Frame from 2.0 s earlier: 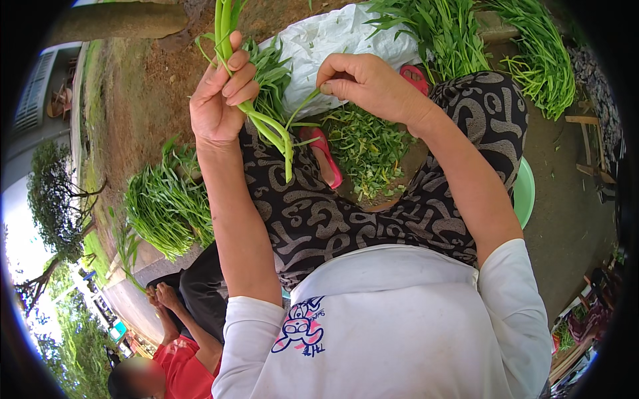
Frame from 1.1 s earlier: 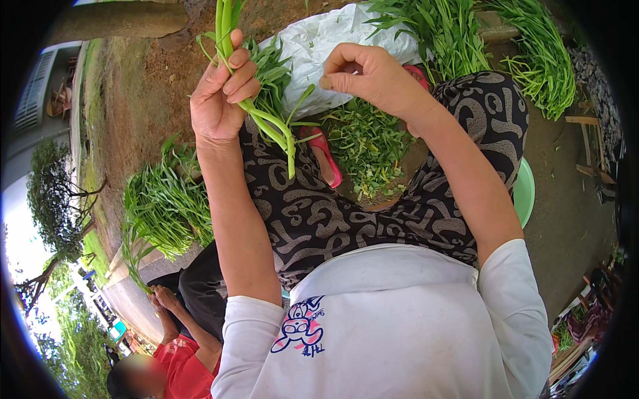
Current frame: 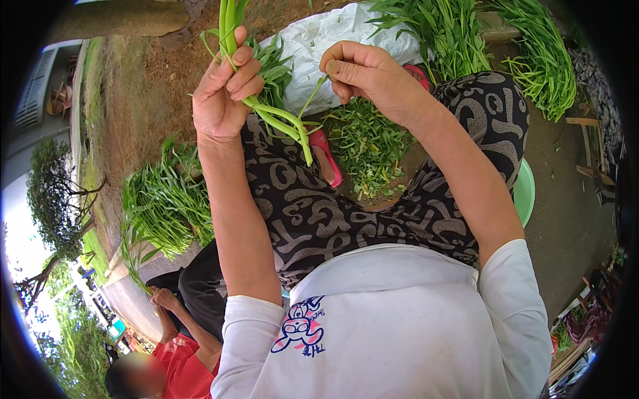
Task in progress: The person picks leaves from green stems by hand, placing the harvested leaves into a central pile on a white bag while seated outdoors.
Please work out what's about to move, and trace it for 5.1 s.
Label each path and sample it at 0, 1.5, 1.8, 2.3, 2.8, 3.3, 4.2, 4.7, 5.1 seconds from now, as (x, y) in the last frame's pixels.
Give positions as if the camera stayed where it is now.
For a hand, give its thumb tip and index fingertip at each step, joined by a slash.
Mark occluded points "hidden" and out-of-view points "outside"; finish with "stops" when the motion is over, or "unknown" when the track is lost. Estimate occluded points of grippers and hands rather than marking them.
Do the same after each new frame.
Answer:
bunch of green water spinach stems: (235, 72) (232, 72) (233, 72) (234, 70) (234, 62) (232, 51) (241, 43) (236, 41) (233, 39)
left hand: (221, 63)/(243, 31) (218, 63)/(238, 32) (221, 63)/(240, 32) (223, 60)/(239, 32) (226, 54)/(237, 31) (231, 50)/(240, 29) (239, 41)/(245, 25) (235, 40)/(240, 25) (233, 36)/(241, 23)
right hand: (325, 66)/(322, 75) (337, 94)/(335, 94) (330, 89)/(318, 80) (328, 107)/(320, 103) (330, 81)/(317, 71) (327, 95)/(317, 87) (340, 70)/(328, 72) (337, 60)/(325, 49) (329, 59)/(324, 54)

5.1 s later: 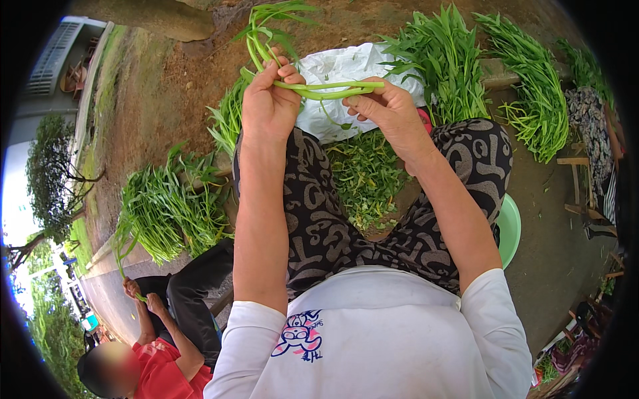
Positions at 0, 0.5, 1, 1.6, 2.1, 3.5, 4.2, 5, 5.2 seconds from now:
bunch of green water spinach stems: (270, 66) (277, 66) (271, 69) (302, 82) (294, 82) (280, 78) (292, 82) stops
left hand: (269, 62)/(277, 51) (278, 58)/(281, 46) (275, 66)/(276, 52) (316, 101)/(315, 82) (312, 105)/(307, 82) (299, 102)/(291, 82) (311, 108)/(305, 84) stops
right hand: (351, 100)/(346, 95) (368, 97)/(359, 92) (370, 97)/(366, 92) (349, 108)/(341, 84) (360, 106)/(361, 98) (386, 79)/(381, 84) (379, 91)/(378, 83) (380, 83)/(377, 84) (373, 90)/(372, 85)

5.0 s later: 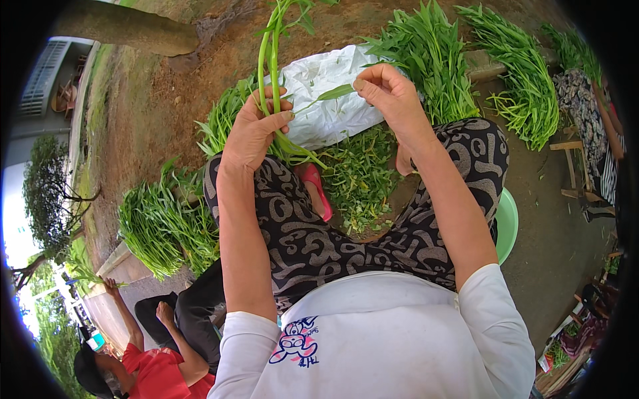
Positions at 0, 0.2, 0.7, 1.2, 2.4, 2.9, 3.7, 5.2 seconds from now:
bunch of green water spinach stems: (270, 92) (271, 92) (273, 92) (272, 93) (275, 93) (279, 92) (281, 94) (289, 94)
left hand: (289, 113)/(283, 91) (290, 113)/(285, 91) (293, 114)/(287, 91) (291, 113)/(285, 91) (295, 115)/(289, 93) (299, 115)/(292, 92) (300, 114)/(294, 92) (307, 116)/(301, 95)
right hand: (358, 83)/(356, 85) (352, 92)/(350, 86) (353, 89)/(352, 90) (360, 83)/(358, 86) (353, 87)/(354, 93) (345, 99)/(347, 98) (339, 104)/(341, 100) (343, 111)/(344, 108)

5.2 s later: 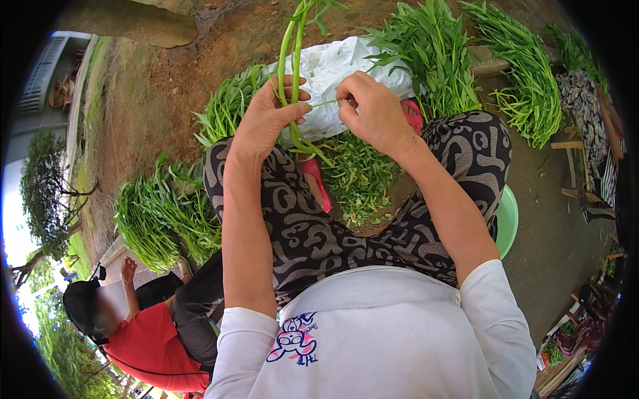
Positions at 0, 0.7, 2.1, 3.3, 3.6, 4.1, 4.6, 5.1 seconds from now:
right hand: (345, 102)/(346, 98) (349, 83)/(352, 76) (341, 99)/(338, 96) (338, 104)/(336, 98) (337, 102)/(334, 98) (336, 96)/(332, 86) (332, 106)/(329, 101) (329, 94)/(328, 90)

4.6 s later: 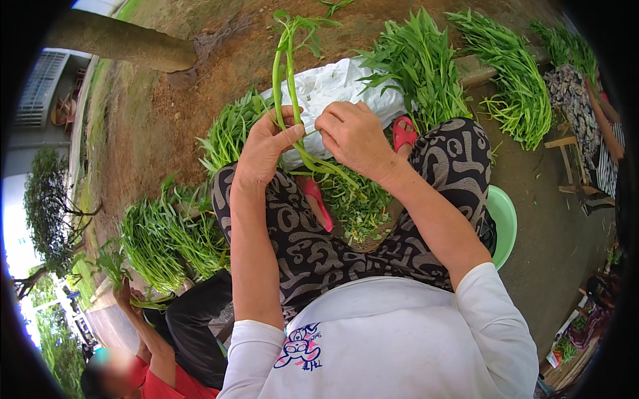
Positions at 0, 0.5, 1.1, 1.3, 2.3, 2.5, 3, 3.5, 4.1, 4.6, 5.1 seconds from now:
bunch of green water spinach stems: (288, 105) (285, 105) (286, 106) (289, 106) (292, 105) (293, 104) (290, 104) (279, 104) (281, 105) (274, 104) (275, 107)
left hand: (302, 127)/(299, 114) (299, 125)/(295, 112) (300, 124)/(297, 113) (302, 125)/(299, 112) (306, 121)/(303, 109) (307, 121)/(303, 109) (303, 121)/(299, 107) (290, 110)/(290, 100) (288, 114)/(287, 87) (291, 117)/(288, 104) (284, 110)/(284, 100)
right hand: (328, 131)/(324, 126) (325, 120)/(323, 116) (320, 130)/(318, 127) (321, 132)/(320, 124) (317, 135)/(320, 130) (317, 137)/(320, 132) (328, 129)/(333, 122) (318, 154)/(314, 148) (315, 145)/(309, 140) (317, 133)/(309, 125) (316, 139)/(317, 132)

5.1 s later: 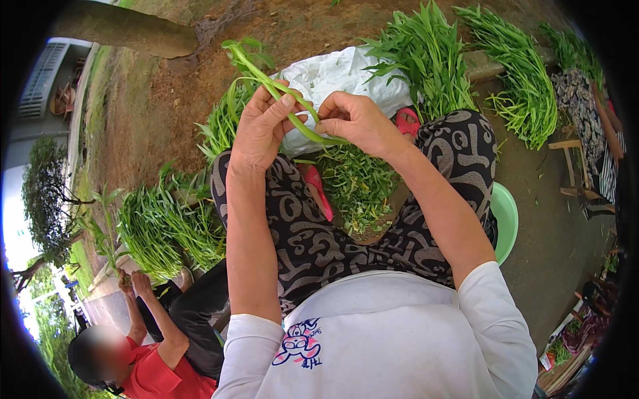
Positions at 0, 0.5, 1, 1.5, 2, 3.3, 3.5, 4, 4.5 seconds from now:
bunch of green water spinach stems: (278, 93) (246, 96) (240, 96) (237, 98) (239, 98) (249, 94) (252, 92) stops
left hand: (287, 95)/(288, 85) (237, 92)/(240, 81) (219, 94)/(222, 84) (212, 97)/(214, 89) (223, 92)/(222, 85) (243, 87)/(238, 79) (247, 86)/(241, 78) (255, 86)/(247, 77) (263, 85)/(254, 75)
right hand: (319, 126)/(321, 119) (341, 97)/(331, 102) (322, 138)/(310, 131) (325, 139)/(317, 133) (332, 129)/(322, 127) (332, 129)/(313, 128) (334, 125)/(313, 124) (337, 102)/(321, 109) (328, 128)/(317, 129)

